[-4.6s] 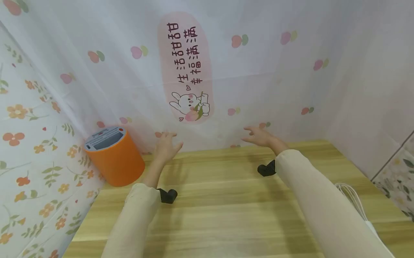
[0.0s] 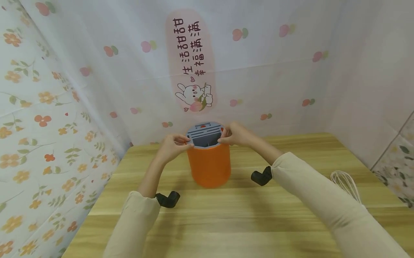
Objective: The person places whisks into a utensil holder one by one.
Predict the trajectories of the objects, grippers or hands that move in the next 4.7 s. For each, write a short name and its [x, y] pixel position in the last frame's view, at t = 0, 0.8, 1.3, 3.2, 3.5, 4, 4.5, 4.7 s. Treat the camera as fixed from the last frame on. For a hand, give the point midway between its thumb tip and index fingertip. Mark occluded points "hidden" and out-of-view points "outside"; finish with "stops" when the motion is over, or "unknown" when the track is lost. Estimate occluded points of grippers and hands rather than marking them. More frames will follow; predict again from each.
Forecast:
orange utensil holder: [209, 156] [222, 163] [225, 168] stops
white whisk: [312, 201] [312, 201] hidden [323, 207] [323, 206] [321, 206] [309, 189] [300, 179]
left hand: [193, 144] [205, 152] [209, 160] stops
right hand: [223, 143] [238, 156] [245, 163] [338, 219] [337, 221] [334, 220] [319, 201] [309, 191]

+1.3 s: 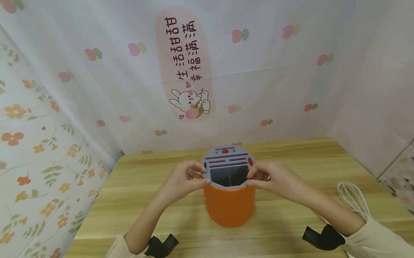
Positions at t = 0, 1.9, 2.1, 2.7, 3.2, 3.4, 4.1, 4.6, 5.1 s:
white whisk: hidden [332, 225] [333, 224] [330, 224] [318, 206] [309, 197] [270, 168] [242, 155] [209, 156]
right hand: [251, 184] [350, 239] [348, 240] [345, 240] [330, 220] [320, 210] [281, 182] [255, 169] [225, 168]

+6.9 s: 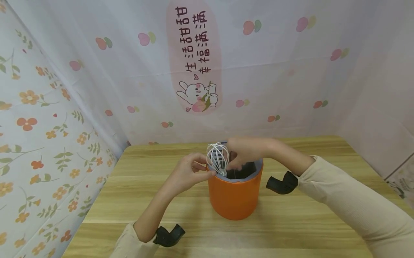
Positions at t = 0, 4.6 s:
right hand: [231, 171] [348, 204]

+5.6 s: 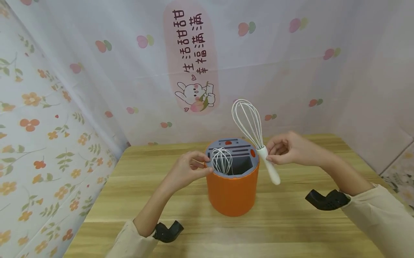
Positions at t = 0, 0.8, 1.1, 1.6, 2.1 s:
white whisk: [259, 145] [232, 140] [232, 148] [234, 152] [237, 164]
right hand: [271, 160] [243, 153] [244, 161] [238, 161] [247, 161]

